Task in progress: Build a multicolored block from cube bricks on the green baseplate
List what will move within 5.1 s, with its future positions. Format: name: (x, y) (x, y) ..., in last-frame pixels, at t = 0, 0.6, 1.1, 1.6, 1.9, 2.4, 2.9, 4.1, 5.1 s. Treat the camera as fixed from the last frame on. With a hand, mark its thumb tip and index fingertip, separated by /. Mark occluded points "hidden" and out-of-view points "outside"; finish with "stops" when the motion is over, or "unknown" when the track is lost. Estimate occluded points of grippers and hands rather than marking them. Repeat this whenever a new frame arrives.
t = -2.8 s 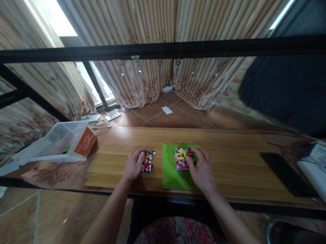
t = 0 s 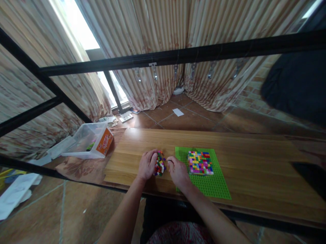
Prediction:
small white cube brick: hidden hidden hidden (168, 170) (192, 172) (197, 163) (198, 164) hidden hidden
right hand: (170, 162)/(165, 163) (165, 163)/(161, 160) (166, 163)/(163, 163) (169, 169)/(169, 171) (193, 174)/(187, 171) (199, 163)/(194, 164) (199, 164)/(197, 165) (200, 162)/(199, 162) (166, 173)/(161, 174)

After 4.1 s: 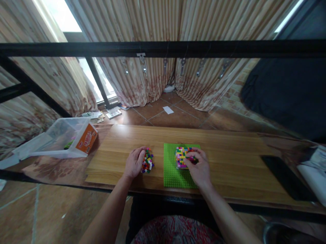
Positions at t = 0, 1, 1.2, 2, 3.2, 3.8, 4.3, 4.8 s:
small cube brick: hidden hidden hidden (179, 165) (182, 157) hidden hidden hidden
right hand: (186, 158)/(186, 158) (154, 170)/(148, 171) (151, 170)/(148, 173) (180, 163)/(180, 164) (184, 158)/(182, 159) (172, 172)/(167, 170) (151, 167)/(146, 168) (150, 165)/(149, 168)

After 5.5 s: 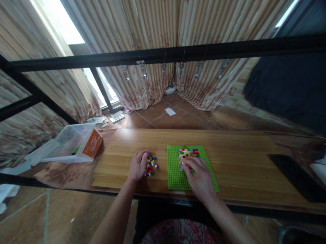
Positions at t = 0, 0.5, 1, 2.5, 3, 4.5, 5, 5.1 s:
small cube brick: hidden hidden hidden hidden (155, 166) (181, 158) stops
right hand: (184, 165)/(180, 163) (186, 161)/(183, 160) (187, 162)/(183, 161) (167, 182)/(163, 181) (157, 167)/(156, 169) (183, 159)/(181, 159) stops

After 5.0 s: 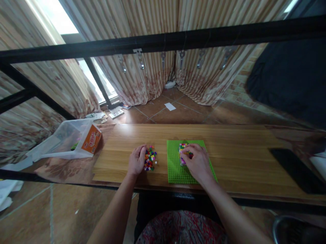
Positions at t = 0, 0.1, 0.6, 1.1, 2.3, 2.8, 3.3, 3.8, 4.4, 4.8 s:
left hand: (144, 149)/(147, 147) (144, 149)/(147, 147) (144, 148)/(147, 146) (144, 149)/(145, 146) (202, 158)/(204, 161) stops
right hand: (183, 152)/(181, 154) (183, 152)/(181, 154) (200, 152)/(198, 152) (213, 158)/(212, 159) stops

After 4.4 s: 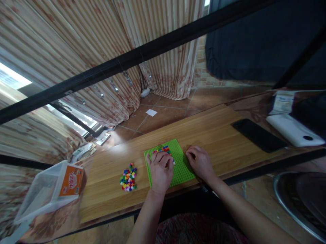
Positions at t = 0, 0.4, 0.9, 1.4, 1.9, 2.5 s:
left hand: (171, 158)/(174, 161) (171, 159)/(174, 161) (166, 166)/(168, 160) (181, 161)/(167, 146) (183, 164)/(169, 148) (134, 197)/(137, 192)

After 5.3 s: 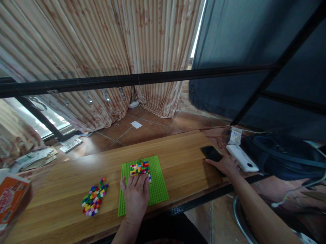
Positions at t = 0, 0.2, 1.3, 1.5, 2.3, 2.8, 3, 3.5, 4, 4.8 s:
left hand: (147, 178)/(149, 177) (147, 178)/(148, 177) (145, 181)/(149, 176) (146, 182)/(149, 176) (145, 185)/(149, 177) (148, 185)/(149, 176) (146, 187)/(149, 177) (145, 185)/(148, 176) (146, 179)/(148, 177) (147, 181)/(149, 177)
right hand: (206, 159)/(223, 155) (210, 162)/(222, 156) (217, 150)/(222, 151) (221, 150)/(226, 150) (173, 174)/(169, 171) (172, 176)/(167, 176) stops

